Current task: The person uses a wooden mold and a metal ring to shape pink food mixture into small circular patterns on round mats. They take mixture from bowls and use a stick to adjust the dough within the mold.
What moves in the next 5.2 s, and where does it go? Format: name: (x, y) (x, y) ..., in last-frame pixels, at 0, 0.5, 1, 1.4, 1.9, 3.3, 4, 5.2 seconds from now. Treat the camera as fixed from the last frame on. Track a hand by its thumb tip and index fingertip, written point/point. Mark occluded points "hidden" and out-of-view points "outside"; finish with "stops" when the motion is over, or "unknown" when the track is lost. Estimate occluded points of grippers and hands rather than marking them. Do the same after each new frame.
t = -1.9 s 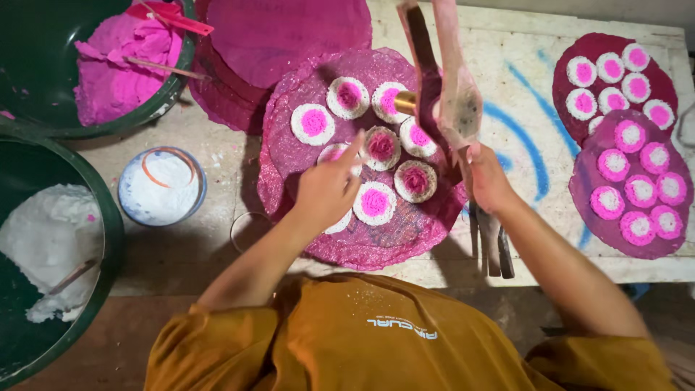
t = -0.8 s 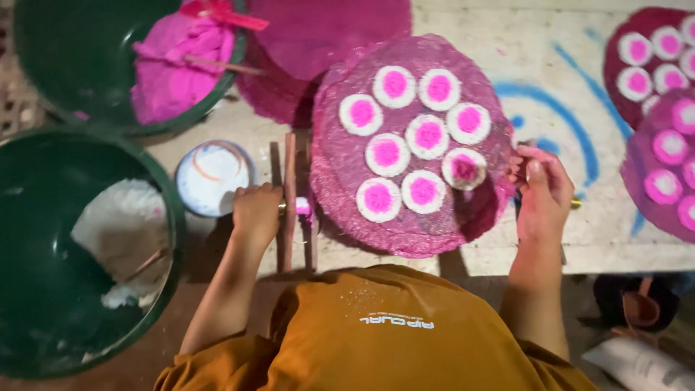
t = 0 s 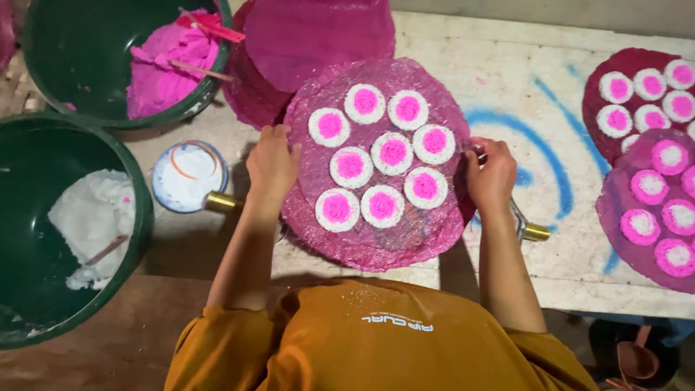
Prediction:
wooden dough press with brass nozzle: (230, 203) (230, 203) (230, 203) (230, 203) (230, 203) (230, 174) (491, 189) (549, 219)
round pink mat with nine dough rounds: (378, 154) (372, 164) (563, 118) (573, 107) (562, 84) stops
small white shaping ring: hidden hidden hidden hidden hidden hidden (249, 218) (281, 166)
left hand: (299, 145)/(288, 129) (315, 123)/(310, 115) (495, 66)/(492, 62) (518, 73)/(515, 57) (309, 127)/(302, 108) (228, 207)/(168, 145) (253, 208)/(242, 203) (361, 87)/(359, 73)
right hand: (469, 153)/(474, 142) (471, 147)/(474, 153) (687, 104)/(688, 105) (657, 125)/(688, 113) (533, 183)/(536, 170) (266, 258)/(259, 197) (428, 234)/(448, 216) (484, 259)/(508, 243)

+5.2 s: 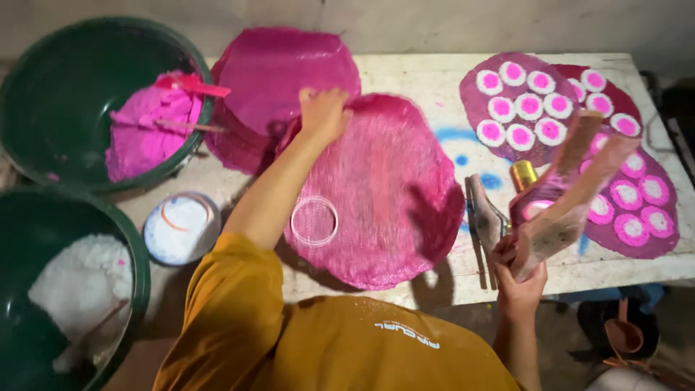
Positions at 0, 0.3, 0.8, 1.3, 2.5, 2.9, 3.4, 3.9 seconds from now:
wooden dough press with brass nozzle: (546, 215) (550, 200) (366, 174) (337, 161) (339, 151) (343, 150) (340, 134) (372, 140)
round pink mesh mat: (371, 187) (377, 165) (383, 166) stops
left hand: (350, 114)/(347, 101) (340, 153)/(328, 129) (239, 119)/(299, 113) (202, 122)/(235, 133) (230, 110)/(254, 124) (249, 156)/(263, 136) (259, 77)/(270, 98) (304, 143)/(307, 119)
right hand: (495, 260)/(514, 242) (495, 246)/(516, 217) (420, 196)/(394, 223) (370, 158)/(398, 183) (366, 153)/(387, 177) (374, 159)/(382, 176) (370, 136)/(396, 168) (407, 147)/(415, 180)

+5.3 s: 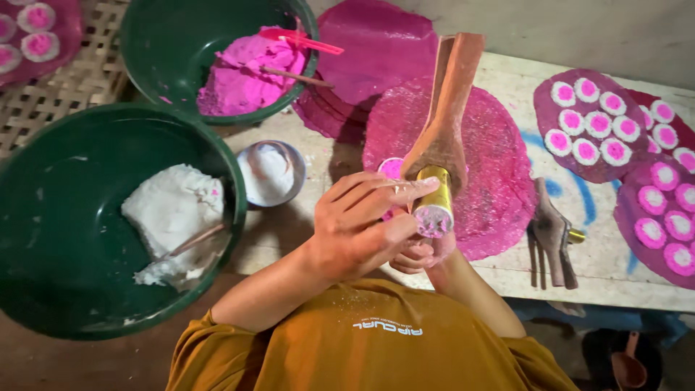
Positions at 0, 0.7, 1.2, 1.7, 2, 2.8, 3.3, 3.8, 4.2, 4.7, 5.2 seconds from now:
wooden dough press with brass nozzle: (437, 163) (281, 320) (269, 300) (281, 205) (280, 192) (285, 197) (282, 192) (271, 187) (244, 189) (239, 192) (216, 205)
thin bamboo skewer: hidden (291, 29) (291, 29) (291, 29) (291, 29) (291, 29) (291, 29) (291, 29) (291, 29) (314, 17) (373, 190)
left hand: (417, 234)/(416, 215) (286, 321)/(295, 303) (238, 276)/(261, 254) (262, 239)/(289, 229) (284, 227)/(300, 211) (285, 230)/(302, 212) (283, 224)/(301, 210) (278, 218)/(290, 204) (256, 216)/(264, 202) (234, 186)/(208, 150) (220, 191)/(192, 174)
right hand: (445, 190)/(400, 221) (316, 323)/(327, 250) (337, 307)/(354, 280) (352, 129)/(351, 120) (345, 170)/(350, 142) (322, 178)/(337, 163) (344, 178)/(341, 180) (343, 157)/(332, 158) (336, 128)/(307, 120) (318, 10)/(315, 14) (379, 113)/(372, 103)

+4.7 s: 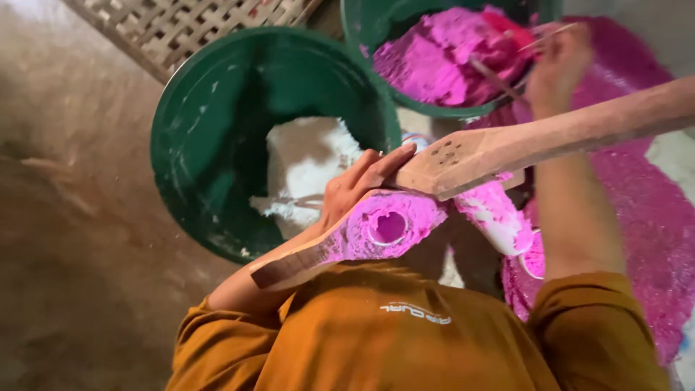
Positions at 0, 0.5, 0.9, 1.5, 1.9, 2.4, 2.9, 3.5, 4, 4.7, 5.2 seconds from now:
wooden dough press with brass nozzle: (404, 206) (386, 216) (390, 227) (393, 231) (388, 228) (394, 229) (389, 225) (387, 217) (389, 218) (397, 218) (398, 213)
thin bamboo skewer: (546, 37) (586, 315) (439, 307) (434, 325) (427, 324) (416, 322) (448, 309) (431, 293) (447, 297) (416, 314) (422, 307)
left hand: (398, 195)/(400, 154) (392, 201)/(384, 179) (394, 201)/(384, 160) (400, 209)/(394, 189) (396, 205)/(392, 182) (400, 210)/(395, 194) (396, 204)/(387, 184) (399, 212)/(391, 175) (400, 201)/(391, 160) (404, 205)/(403, 174) (397, 198)/(397, 177)
right hand: (553, 28)/(544, 30) (622, 219)/(614, 199) (482, 383)/(479, 357) (413, 309)/(419, 308) (408, 306)/(414, 307) (396, 301)/(401, 303) (428, 280)/(425, 272) (416, 281)/(418, 269) (436, 289)/(439, 280) (406, 285)/(415, 285) (409, 292)/(416, 286)

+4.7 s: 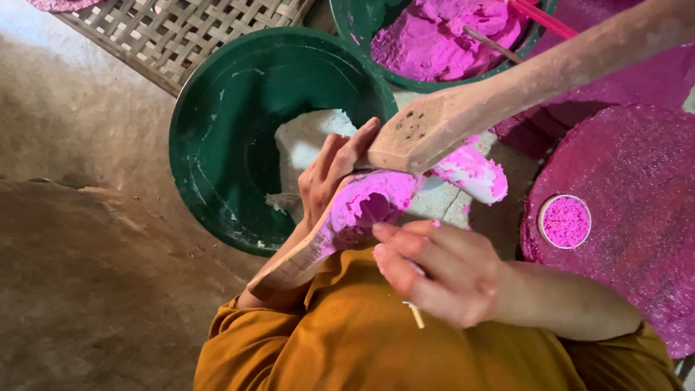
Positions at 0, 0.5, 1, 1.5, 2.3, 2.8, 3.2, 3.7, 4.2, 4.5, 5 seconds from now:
wooden dough press with brass nozzle: (382, 187) (384, 183) (383, 194) (384, 197) (387, 190) (330, 58) (372, 54) (376, 60) (378, 58) (376, 49) (284, 78)
thin bamboo skewer: (395, 272) (402, 265) (422, 280) (415, 278) (413, 262) (516, 143) (518, 162) (514, 154) (533, 143) (555, 147) (508, 21)
left hand: (389, 174)/(381, 143) (383, 169)/(376, 147) (385, 175)/(374, 134) (388, 174)/(374, 132) (391, 166)/(379, 156) (335, 97)/(384, 42) (378, 89)/(434, 36) (385, 93)/(439, 49) (382, 97)/(441, 51) (376, 94)/(431, 51) (294, 135)/(333, 82)
right hand: (387, 246)/(391, 244) (392, 254)/(394, 245) (414, 269)/(420, 268) (402, 257)/(411, 264) (399, 264)/(398, 254) (595, 139)/(587, 124) (588, 144)/(585, 144) (589, 134)/(584, 137) (605, 130)/(600, 137) (632, 125)/(627, 132) (512, 4)/outside

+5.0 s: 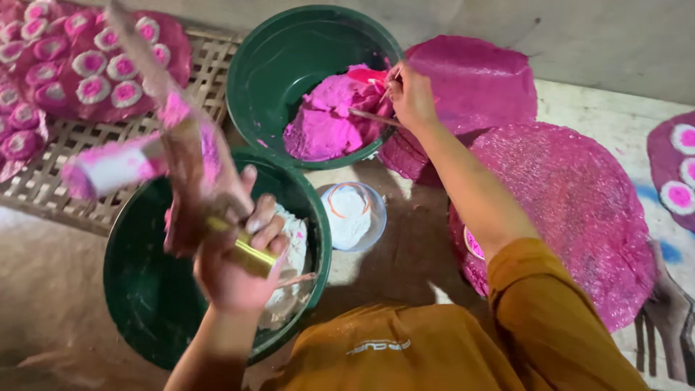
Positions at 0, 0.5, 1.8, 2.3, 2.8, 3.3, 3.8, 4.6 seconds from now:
wooden dough press with brass nozzle: (204, 190) (207, 278) (399, 225) (459, 145) (456, 133) (223, 162) (178, 164) (251, 149)
small white shaping ring: (476, 241) (476, 241) (574, 184) (561, 202) stops
brown dough scooping stick: (377, 117) (368, 102) (629, 153) (633, 235) outside (402, 86) (314, 110) (274, 127)
round piece of pressed pink dough: (476, 242) (476, 242) (476, 242) (631, 234) outside (333, 53) hidden hidden
left hand: (224, 235)/(251, 178) (246, 282)/(251, 275) (429, 239)/(426, 223) (479, 165)/(476, 163) (478, 155)/(473, 150) (261, 171)/(249, 156) (210, 177)/(204, 168) (260, 156)/(233, 117)
right hand: (387, 75)/(392, 68) (378, 108)/(371, 93) (578, 202)/(600, 189) (638, 251)/(603, 226) outside (421, 120)/(403, 95) (373, 123)/(342, 115) (375, 126)/(367, 127)

